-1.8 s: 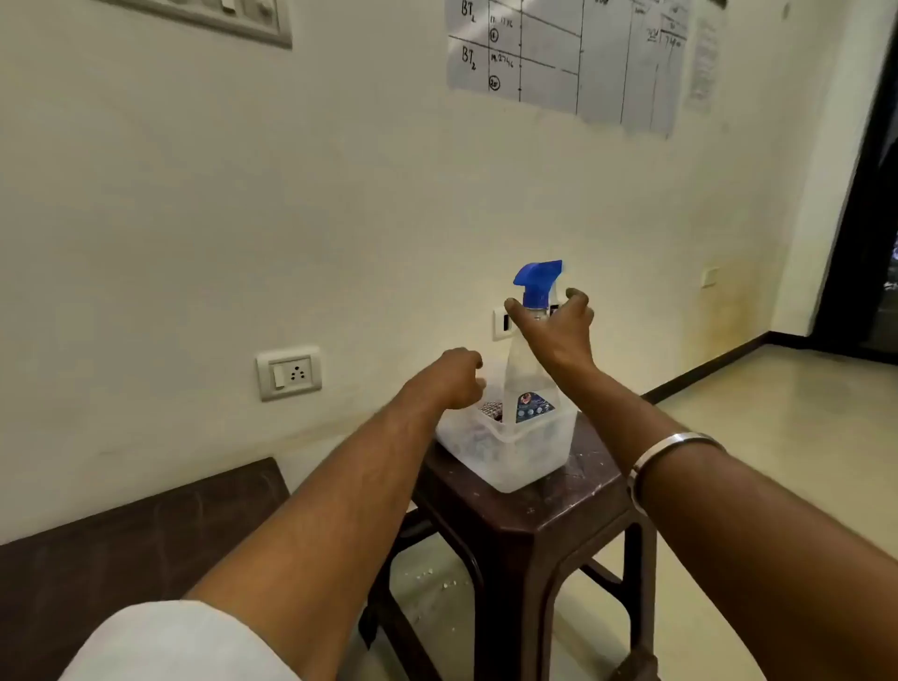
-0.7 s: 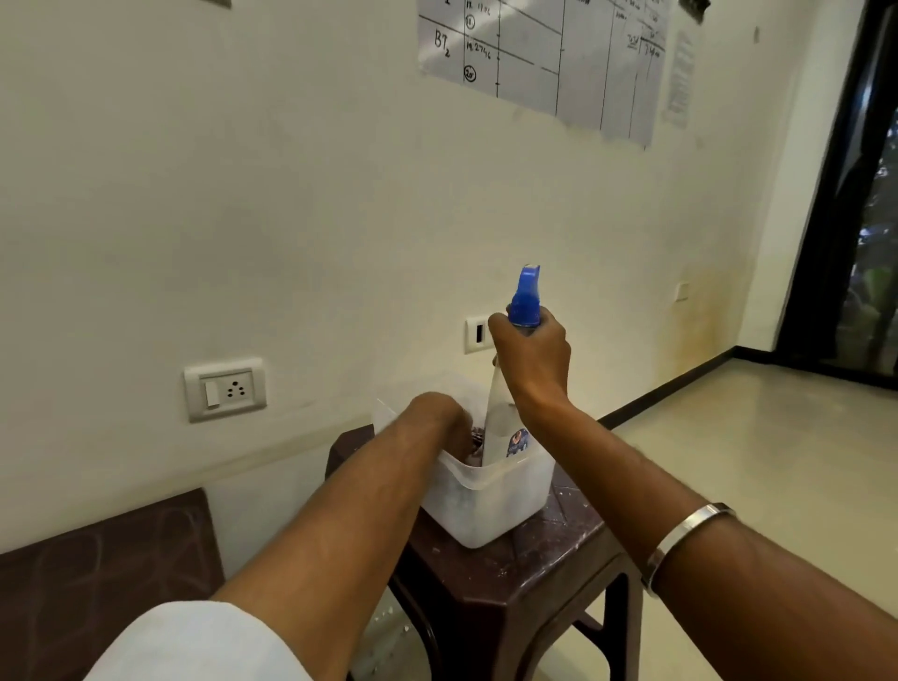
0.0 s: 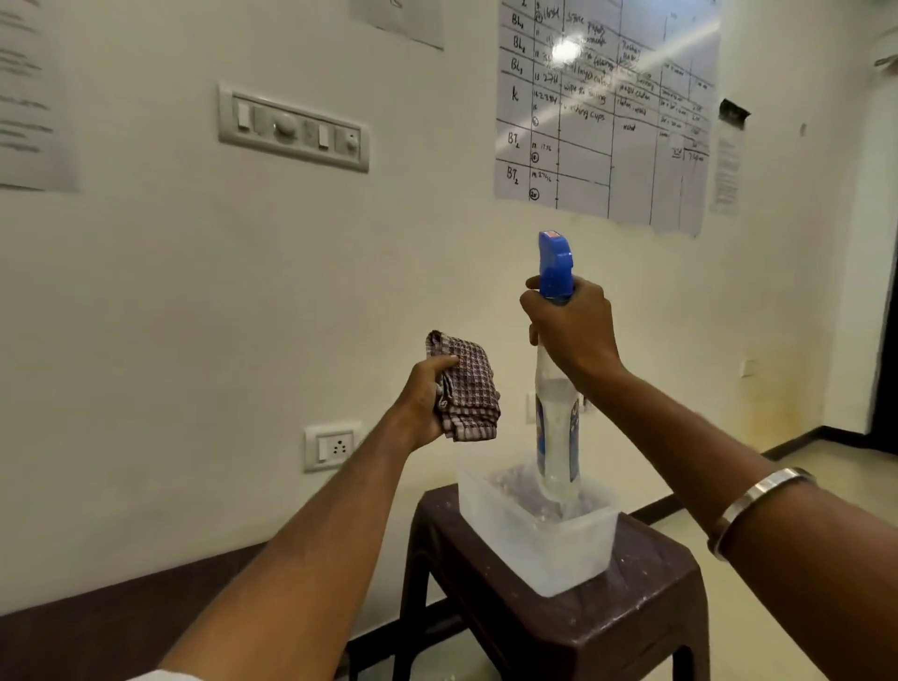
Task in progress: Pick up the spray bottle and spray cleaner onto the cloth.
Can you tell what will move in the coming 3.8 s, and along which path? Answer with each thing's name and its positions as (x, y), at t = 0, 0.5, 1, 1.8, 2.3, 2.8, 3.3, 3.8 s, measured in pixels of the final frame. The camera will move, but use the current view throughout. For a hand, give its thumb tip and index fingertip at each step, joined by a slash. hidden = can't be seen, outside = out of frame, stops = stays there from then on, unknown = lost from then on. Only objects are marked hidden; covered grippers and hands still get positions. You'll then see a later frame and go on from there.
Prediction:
clear spray bottle with blue trigger head: (557, 376) (415, 543) (395, 558) (391, 586) (399, 599) (389, 635) (390, 614) (448, 596)
maroon and white checkered cloth: (466, 388) (370, 397) (342, 410) (339, 413) (332, 409) (326, 405) (332, 411) (360, 411)
left hand: (457, 362)/(483, 373) (357, 352)/(402, 369) (320, 361)/(372, 379) (314, 363)/(369, 379) (305, 360)/(357, 377) (300, 356)/(358, 377) (306, 362)/(361, 377) (334, 360)/(384, 376)
right hand: (525, 295)/(531, 287) (378, 421)/(378, 438) (356, 422)/(358, 438) (345, 465)/(350, 482) (346, 479)/(351, 493) (331, 530)/(336, 540) (335, 503)/(342, 519) (396, 483)/(402, 501)

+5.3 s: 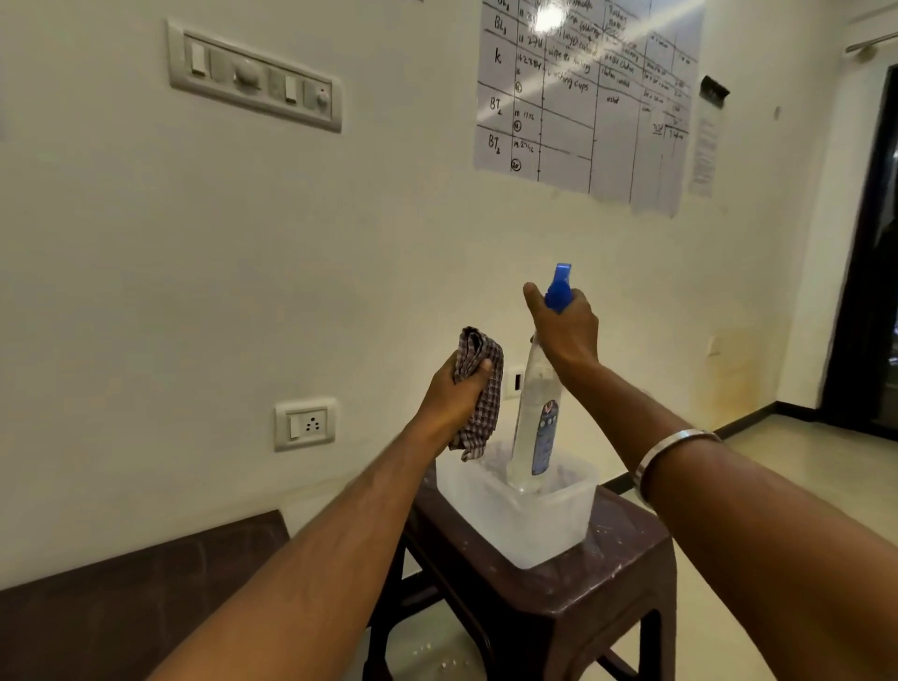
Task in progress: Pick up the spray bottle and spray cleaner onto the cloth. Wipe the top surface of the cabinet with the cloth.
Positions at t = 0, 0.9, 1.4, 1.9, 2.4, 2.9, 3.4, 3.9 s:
clear spray bottle with blue trigger head: (542, 382) (549, 439) stops
maroon and white checkered cloth: (478, 392) (437, 409) (334, 439) (201, 514) (259, 520) (252, 505) (248, 516) (254, 515)
left hand: (487, 355)/(481, 351) (444, 370)/(444, 374) (328, 391)/(355, 406) (177, 462)/(222, 482) (128, 642)/(117, 604) (122, 656)/(116, 613) stops
right hand: (529, 284)/(544, 300) (539, 355)/(605, 342) (338, 421)/(344, 414) (179, 512)/(199, 474) (255, 515)/(272, 488) (261, 514)/(265, 495) (240, 524)/(254, 506) (242, 519)/(254, 503)

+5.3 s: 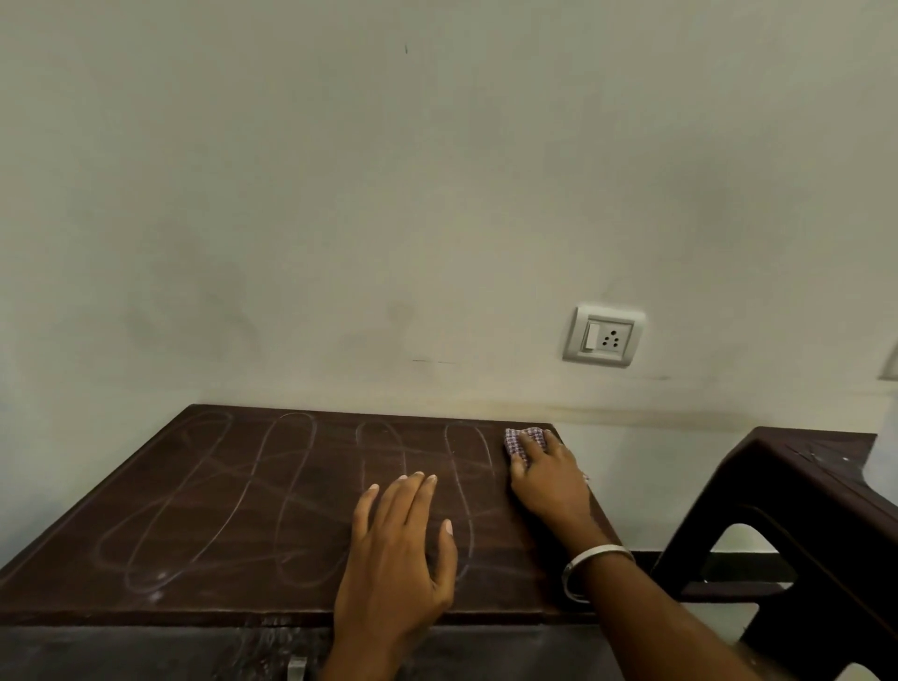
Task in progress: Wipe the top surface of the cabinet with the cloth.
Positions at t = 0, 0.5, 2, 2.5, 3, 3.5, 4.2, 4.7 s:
maroon and white checkered cloth: (528, 447) (552, 462) (567, 526) (593, 541) (553, 543) (483, 535) (456, 515) (504, 496)
left hand: (448, 529)/(438, 485) (445, 522)/(433, 482) (438, 531)/(426, 491) (398, 528)/(392, 489) (381, 527)/(374, 487) (368, 527)/(360, 490) stops
right hand: (515, 452)/(522, 430) (539, 470)/(548, 446) (549, 539)/(557, 500) (575, 550)/(588, 512) (531, 555)/(541, 510) (459, 549)/(475, 505) (431, 532)/(446, 488) (483, 506)/(498, 473)

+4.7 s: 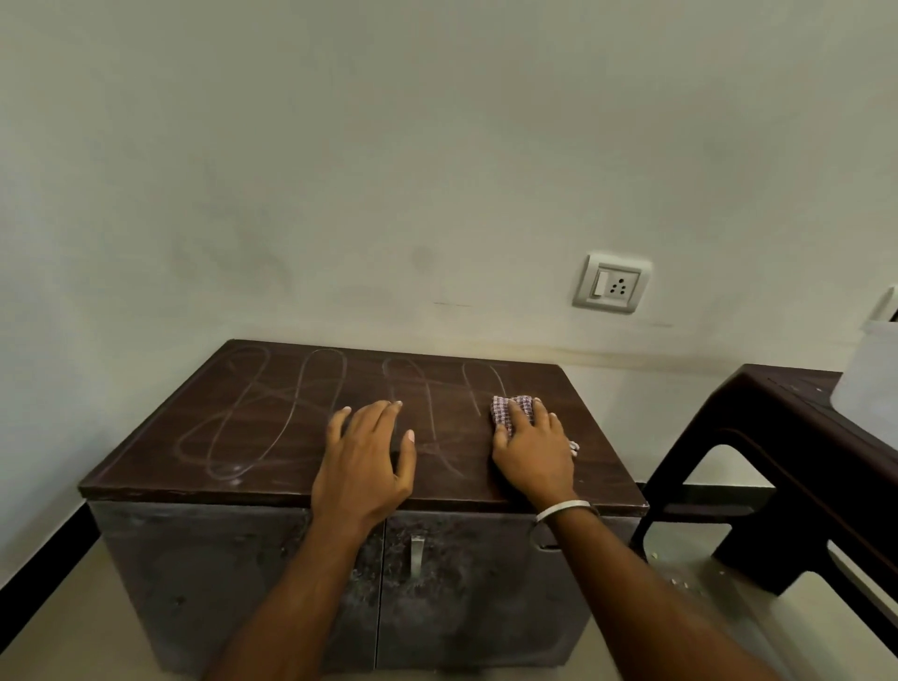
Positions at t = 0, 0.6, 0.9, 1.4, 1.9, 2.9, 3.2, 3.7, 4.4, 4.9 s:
maroon and white checkered cloth: (519, 418) (521, 398) (474, 389) (482, 376) (505, 371) (443, 359) (462, 360) (453, 370) (479, 391) (459, 408)
left hand: (409, 433)/(397, 406) (408, 433)/(398, 405) (407, 432)/(399, 402) (408, 432)/(401, 405) (409, 434)/(402, 404) (313, 430)/(318, 401) stops
right hand: (501, 425)/(514, 400) (504, 403)/(516, 382) (457, 396)/(463, 373) (467, 381)/(472, 363) (490, 375)/(496, 359) (426, 366)/(430, 347) (446, 367)/(450, 350) (437, 379)/(442, 358) (456, 400)/(464, 377) (435, 419)/(443, 391)

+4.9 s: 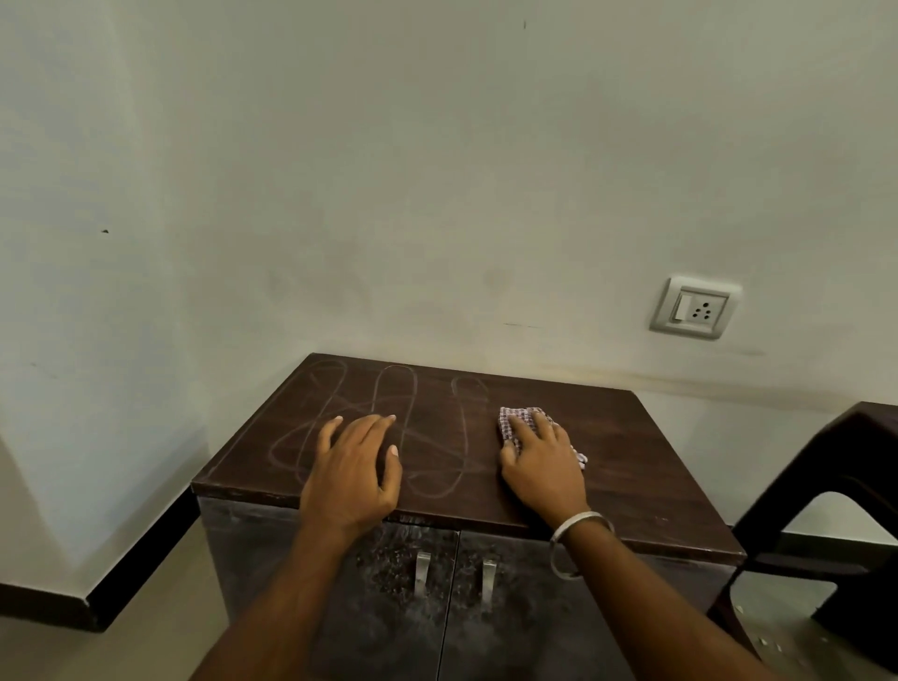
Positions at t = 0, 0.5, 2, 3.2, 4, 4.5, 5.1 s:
maroon and white checkered cloth: (530, 431) (523, 449) (512, 446) (505, 411) (502, 390) (467, 382) (454, 373)
left hand: (392, 448)/(390, 420) (393, 448)/(389, 420) (351, 440)/(350, 415) (347, 438)/(348, 415) (348, 436)/(350, 412) (347, 436)/(353, 412) (330, 438)/(336, 413)
right hand: (507, 442)/(514, 413) (496, 462)/(503, 428) (483, 455)/(494, 423) (482, 418)/(490, 395) (483, 398)/(491, 378) (451, 388)/(457, 368) (430, 379)/(441, 360)

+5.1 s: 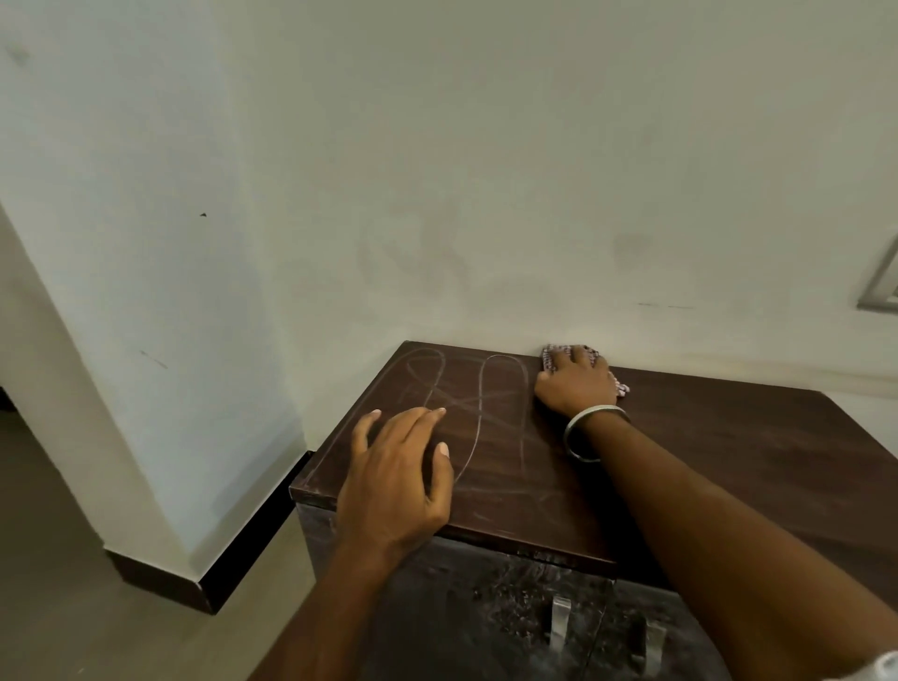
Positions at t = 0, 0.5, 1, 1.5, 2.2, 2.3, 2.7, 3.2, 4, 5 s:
maroon and white checkered cloth: (574, 365) (598, 371) (599, 387) (554, 407) (559, 433) (581, 441) (583, 459) (589, 475) (553, 454) (515, 406)
left hand: (443, 444)/(444, 413) (443, 442)/(442, 412) (442, 440)/(440, 412) (441, 441)/(440, 413) (439, 442)/(439, 413) (438, 442)/(438, 410) (437, 440)/(440, 410) (409, 436)/(412, 410) stops
right hand: (546, 372)/(556, 350) (570, 377)/(579, 355) (575, 397)/(581, 370) (524, 419)/(531, 384) (523, 446)/(533, 405) (545, 452)/(555, 411) (541, 469)/(558, 426) (544, 485)/(564, 438) (510, 462)/(529, 420) (481, 418)/(494, 384)

